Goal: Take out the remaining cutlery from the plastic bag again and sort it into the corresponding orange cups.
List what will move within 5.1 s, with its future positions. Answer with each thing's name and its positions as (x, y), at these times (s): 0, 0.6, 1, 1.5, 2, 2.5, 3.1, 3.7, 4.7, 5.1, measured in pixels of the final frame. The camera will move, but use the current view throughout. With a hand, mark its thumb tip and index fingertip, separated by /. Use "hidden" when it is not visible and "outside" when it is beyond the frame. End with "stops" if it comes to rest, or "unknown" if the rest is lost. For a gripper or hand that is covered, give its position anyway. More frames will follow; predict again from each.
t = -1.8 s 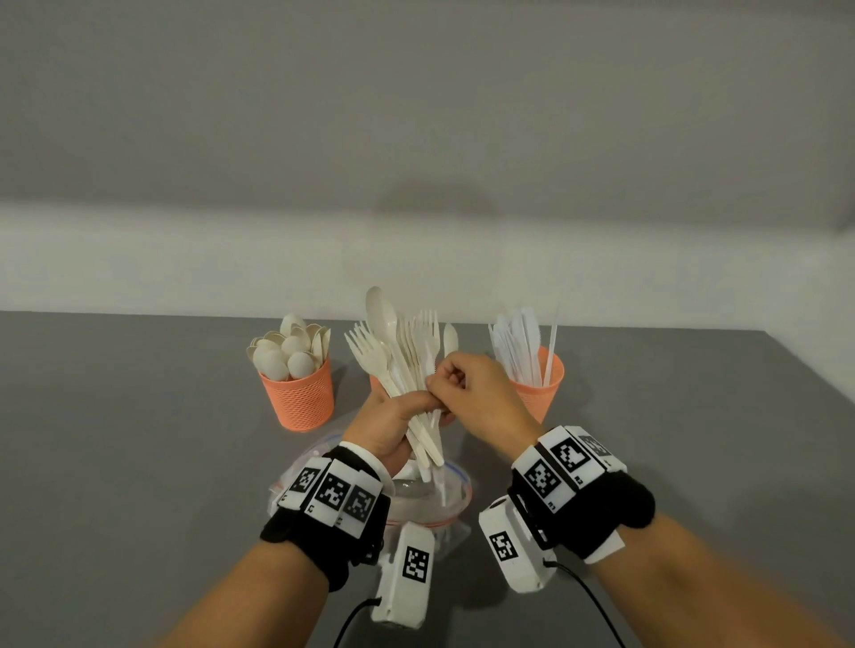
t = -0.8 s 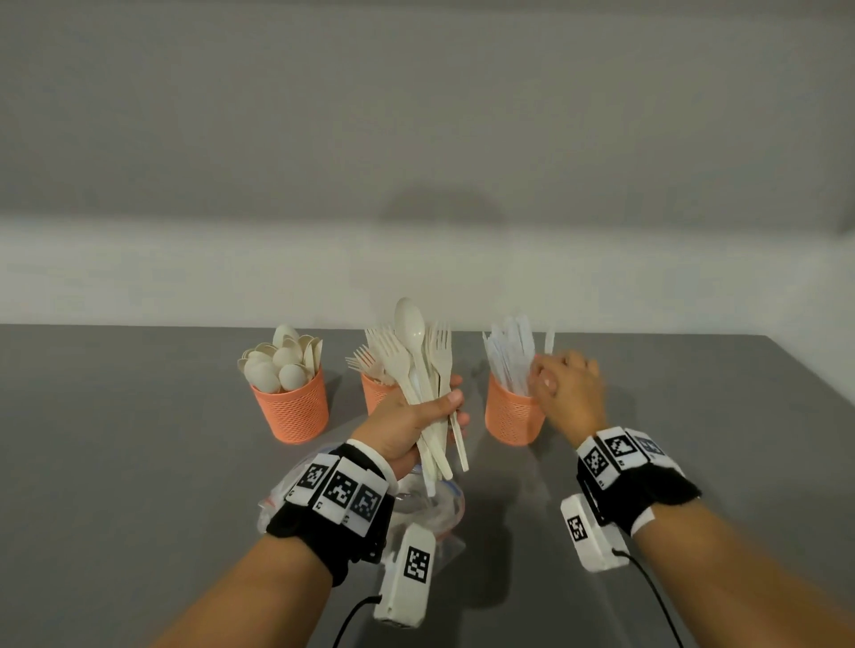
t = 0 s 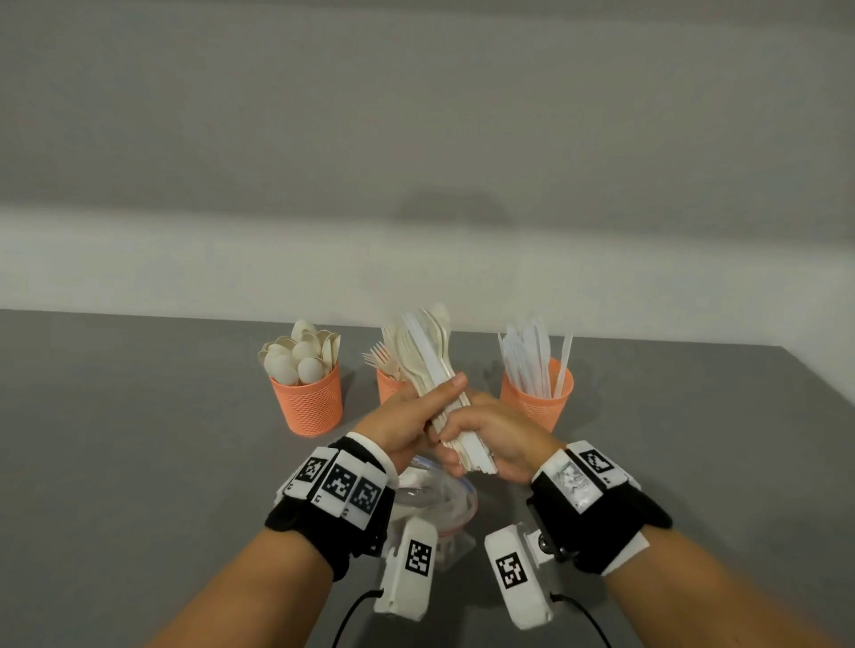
bunch of cream plastic cutlery, mostly forks: (438, 389) (414, 388) (421, 392) (428, 395) (433, 395) (433, 389) (435, 393) (401, 372) (400, 389) (447, 296)
bunch of white plastic knives: (445, 390) (420, 386) (430, 384) (452, 386) (463, 383) (610, 280) (540, 365) hidden hidden hidden
pair of cream plastic spoons: hidden hidden hidden hidden hidden hidden (448, 388) (404, 370) (370, 403) (326, 364)
left hand: (465, 372)/(473, 381) (437, 362)/(444, 356) (428, 358)/(446, 352) (444, 372)/(466, 366) (450, 366)/(467, 355) (455, 375)/(454, 358) (454, 373)/(464, 363) (416, 356)/(436, 346) (374, 360)/(389, 365) (326, 326)/(332, 330)
right hand: (431, 433)/(417, 412) (439, 388)/(438, 373) (428, 391)/(432, 379) (458, 366)/(456, 391) (446, 372)/(435, 373) (597, 285)/(583, 280) (543, 358)/(541, 335) (408, 393)/(405, 362) (382, 393)/(373, 386) (419, 311)/(424, 302)

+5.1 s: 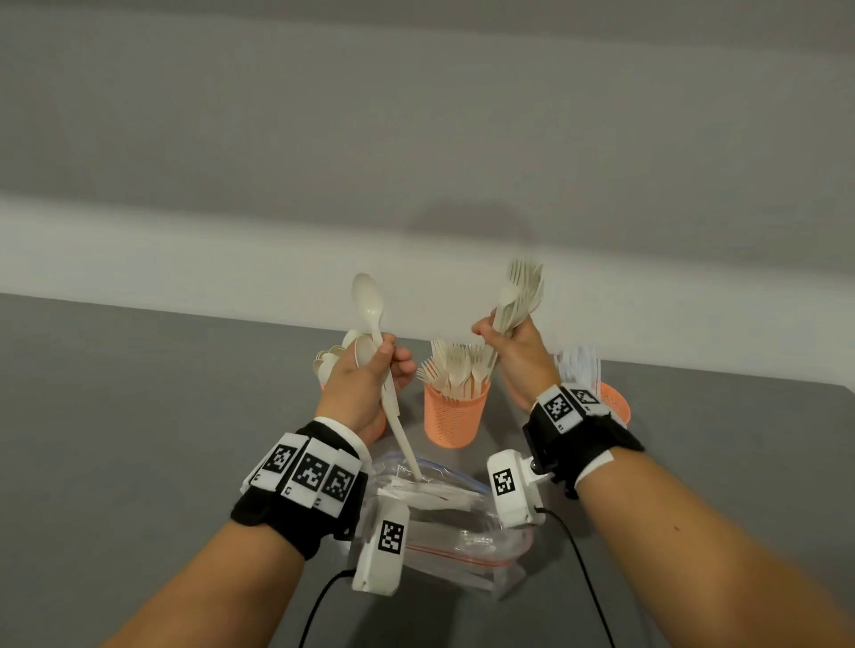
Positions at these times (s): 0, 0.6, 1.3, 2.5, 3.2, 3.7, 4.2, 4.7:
clear plastic zip bag: (438, 521) (438, 521) (438, 521) (438, 521) (438, 521) (421, 524) (428, 513) (434, 521)
bunch of cream plastic cutlery, mostly forks: (508, 314) (468, 355) hidden hidden hidden hidden hidden hidden
pair of cream plastic spoons: (387, 375) (389, 376) (399, 377) (364, 347) hidden hidden hidden hidden
left hand: (389, 337)/(396, 342) (392, 342)/(398, 340) (403, 343)/(425, 350) (373, 385)/(343, 338) (362, 377)/(338, 333) (380, 514)/(385, 490) (371, 494)/(394, 450) (374, 500)/(375, 476)
right hand: (478, 327)/(484, 318) (456, 332)/(465, 321) (409, 295)/(401, 272) (368, 311)/(354, 301) (346, 370)/(355, 336) (424, 530)/(422, 507) (432, 523)/(427, 501) (544, 396)/(544, 414)

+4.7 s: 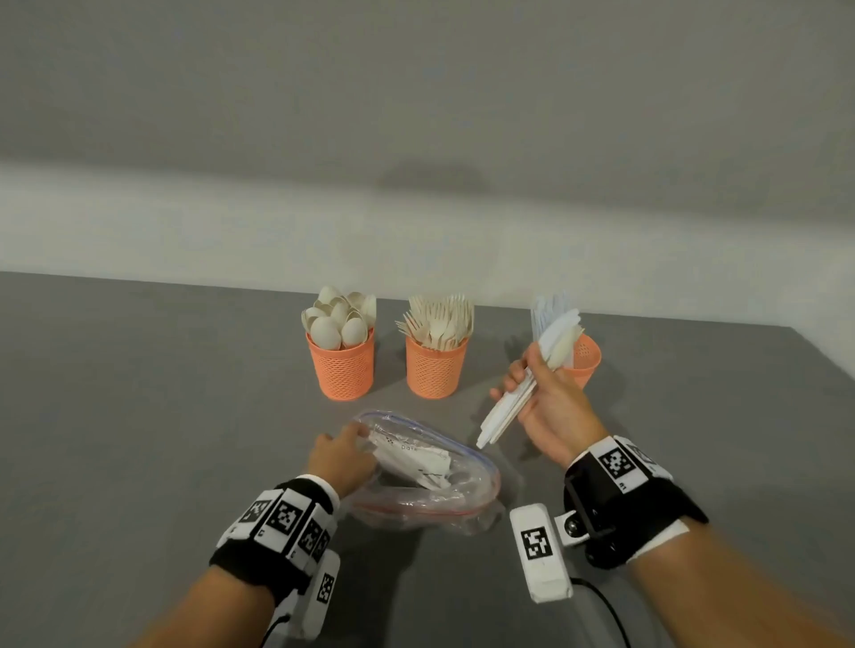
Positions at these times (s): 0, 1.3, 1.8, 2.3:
clear plastic zip bag: (422, 472) (456, 486) stops
bunch of cream plastic forks and spoons: (412, 460) (452, 398) (447, 393) (431, 390)
left hand: (364, 454)/(364, 432) (460, 356)/(476, 363) (456, 348)/(463, 361) (452, 335)/(467, 349)
right hand: (526, 343)/(526, 360) (563, 328)/(558, 323) (585, 326)/(592, 296) (427, 385)/(423, 381)

